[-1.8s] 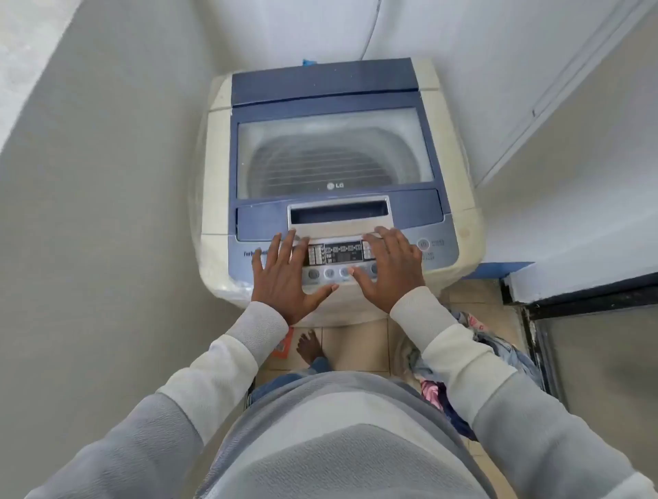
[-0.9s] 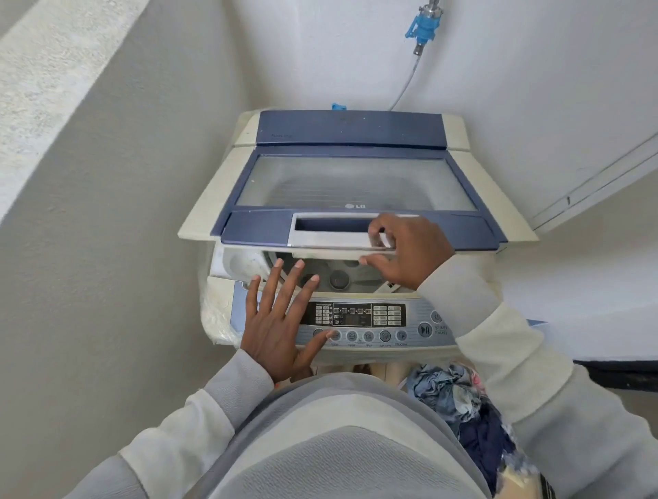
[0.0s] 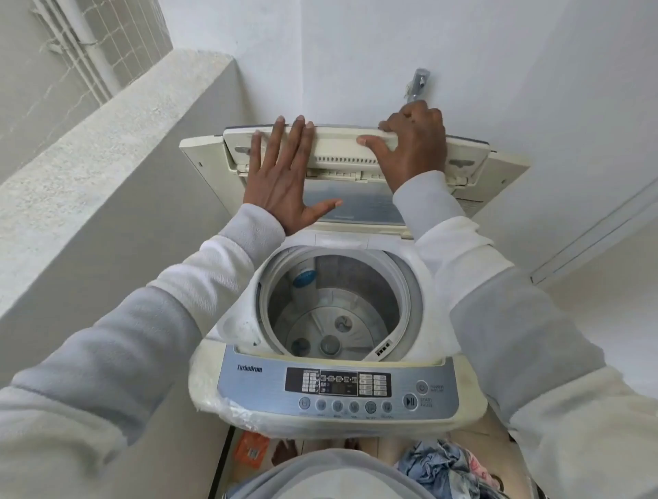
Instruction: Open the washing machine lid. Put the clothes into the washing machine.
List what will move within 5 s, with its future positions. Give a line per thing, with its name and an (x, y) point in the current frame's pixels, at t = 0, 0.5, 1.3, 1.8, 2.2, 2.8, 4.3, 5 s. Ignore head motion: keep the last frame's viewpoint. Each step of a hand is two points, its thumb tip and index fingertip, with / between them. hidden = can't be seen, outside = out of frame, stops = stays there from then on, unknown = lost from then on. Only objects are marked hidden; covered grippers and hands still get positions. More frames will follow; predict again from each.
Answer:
washing machine lid: (352, 185) (346, 156) (346, 164) stops
navy garment: outside outside outside outside outside outside outside (378, 274)
left hand: (340, 198)/(305, 128) (348, 155)/(322, 78) (333, 170)/(330, 112) (428, 339)/(434, 272) outside/(559, 476) outside outside (369, 301)/(371, 252)
right hand: (363, 135)/(382, 132) (349, 136)/(381, 81) (358, 158)/(379, 119) (429, 333)/(485, 301) outside outside outside (380, 299)/(373, 269)

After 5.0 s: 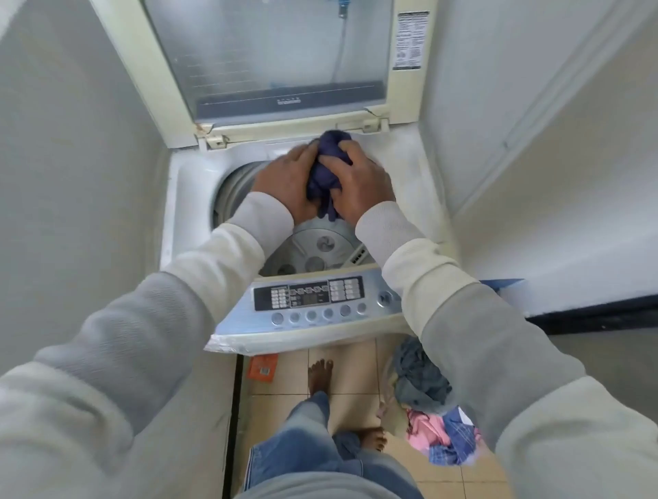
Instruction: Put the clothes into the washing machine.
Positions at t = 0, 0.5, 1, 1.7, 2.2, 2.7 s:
navy garment: (329, 170) (308, 218) (313, 255) stops
light blue denim garment: (419, 372) (419, 372) (419, 372) (419, 372) (419, 372) (441, 361)
left hand: (325, 204)/(320, 147) (301, 223)/(298, 201) (347, 215)/(343, 160) (562, 395)/(599, 344) (466, 414)/(471, 356) (452, 384)/(441, 367)
right hand: (338, 199)/(325, 167) (311, 217)/(307, 201) (344, 211)/(361, 160) (565, 395)/(620, 359) (475, 403)/(508, 385) (494, 388)/(509, 378)

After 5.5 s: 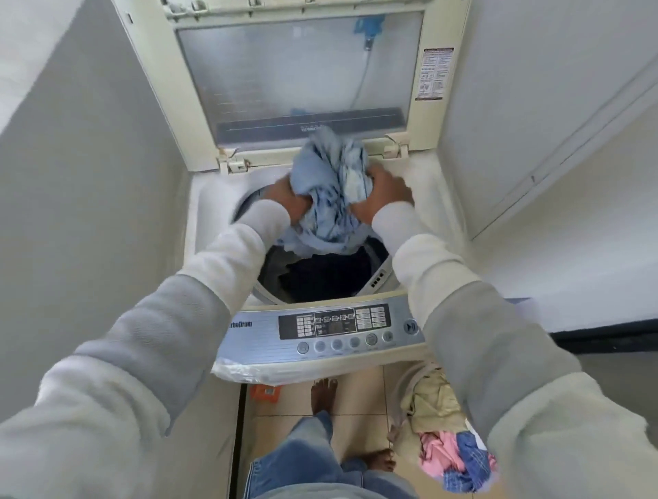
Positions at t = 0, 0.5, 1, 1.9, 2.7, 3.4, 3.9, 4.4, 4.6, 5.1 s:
light blue denim garment: (329, 193) (318, 280) (318, 280) (318, 280) (318, 280) (318, 280) (318, 280) (318, 280) (318, 280) hidden
white garment: (481, 416) (481, 416) (481, 416) (481, 416) (495, 409) (533, 424) (654, 345) (373, 196) (332, 214) (338, 283)
left hand: (312, 199)/(304, 192) (333, 233)/(330, 195) (537, 313)/(547, 246) (511, 424)/(559, 415) (483, 410)/(493, 406) (526, 424)/(529, 424) outside (377, 144)/(349, 137) (320, 198)/(317, 194) (347, 237)/(341, 203)
right hand: (348, 208)/(361, 178) (359, 234)/(369, 207) (543, 305)/(595, 273) (524, 443)/(574, 445) (489, 422)/(503, 411) (538, 449)/(535, 438) outside (380, 151)/(373, 134) (339, 204)/(332, 192) (349, 230)/(366, 200)

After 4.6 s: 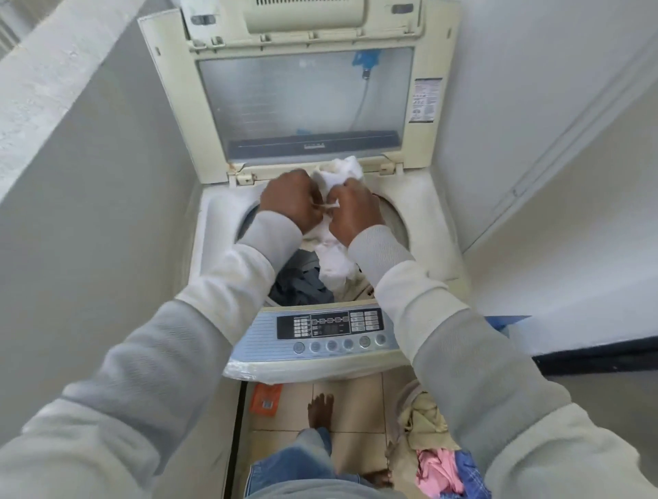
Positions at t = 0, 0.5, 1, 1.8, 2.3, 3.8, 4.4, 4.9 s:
white garment: (329, 221) (328, 289) stops
beige garment: (424, 424) (424, 424) (424, 424) (424, 424) (424, 424) (460, 431) (493, 419) (507, 322)
left hand: (318, 206)/(316, 203) (344, 245)/(339, 214) (534, 332)/(537, 272) (525, 481)/(535, 424) (467, 446)/(450, 399) (465, 445)/(473, 430) (523, 437)/(515, 427) (581, 312)/(592, 327)
right hand: (335, 212)/(330, 201) (346, 238)/(362, 211) (535, 321)/(589, 300) (559, 493)/(607, 486) (471, 437)/(497, 417) (476, 454)/(471, 439) (504, 457)/(520, 435) (567, 343)/(590, 334)

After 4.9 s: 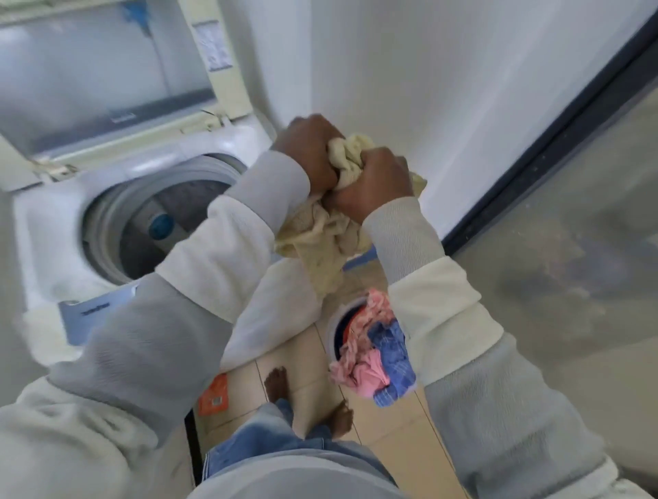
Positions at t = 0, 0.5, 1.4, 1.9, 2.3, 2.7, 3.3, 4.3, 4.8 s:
beige garment: (329, 211) (134, 127) (207, 238) stops
blue plaid cloth: (392, 360) (392, 360) (392, 360) (392, 360) (392, 360) (392, 360) (395, 353) (389, 353) (401, 340)
left hand: (332, 166)/(333, 171) (85, 47)/(97, 44) (165, 204)/(156, 175) (314, 211)/(302, 169) (412, 308)/(415, 259) (402, 354)/(423, 321) (383, 362)/(403, 351) (380, 354)/(389, 337) (393, 352)/(402, 329)
right hand: (328, 192)/(345, 181) (89, 92)/(117, 58) (182, 200)/(191, 171) (318, 199)/(348, 166) (430, 293)/(467, 270) (417, 349)/(452, 342) (383, 357)/(405, 361) (386, 358)/(396, 355) (399, 349)/(404, 342)

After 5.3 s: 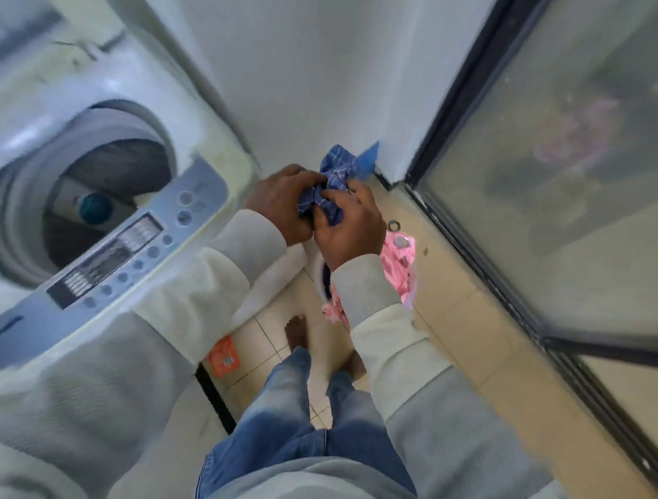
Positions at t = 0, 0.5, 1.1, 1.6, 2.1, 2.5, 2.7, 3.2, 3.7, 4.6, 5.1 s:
blue plaid cloth: (331, 185) (45, 122) (139, 216) (139, 216) hidden hidden hidden hidden hidden hidden hidden
pink curtain with patterned panel: (396, 262) (396, 262) (396, 262) (396, 262) (396, 262) (396, 262) (396, 262) (417, 232) (404, 240) (388, 242) (393, 243)
left hand: (311, 214)/(323, 183) (32, 175)/(20, 116) (94, 186)/(75, 154) (249, 175)/(241, 120) (360, 278)/(361, 225) (369, 302)/(380, 256) (373, 302)/(385, 264) (368, 311)/(376, 280) (373, 284)/(359, 256) (365, 285)/(370, 254) (367, 284)/(368, 263)
right hand: (317, 210)/(323, 198) (24, 133)/(31, 122) (83, 177)/(81, 154) (239, 155)/(252, 110) (371, 262)/(405, 229) (361, 298)/(391, 262) (362, 301)/(390, 268) (363, 300)/(370, 291) (372, 285)/(402, 267) (367, 282)/(380, 265) (371, 284)/(380, 262)

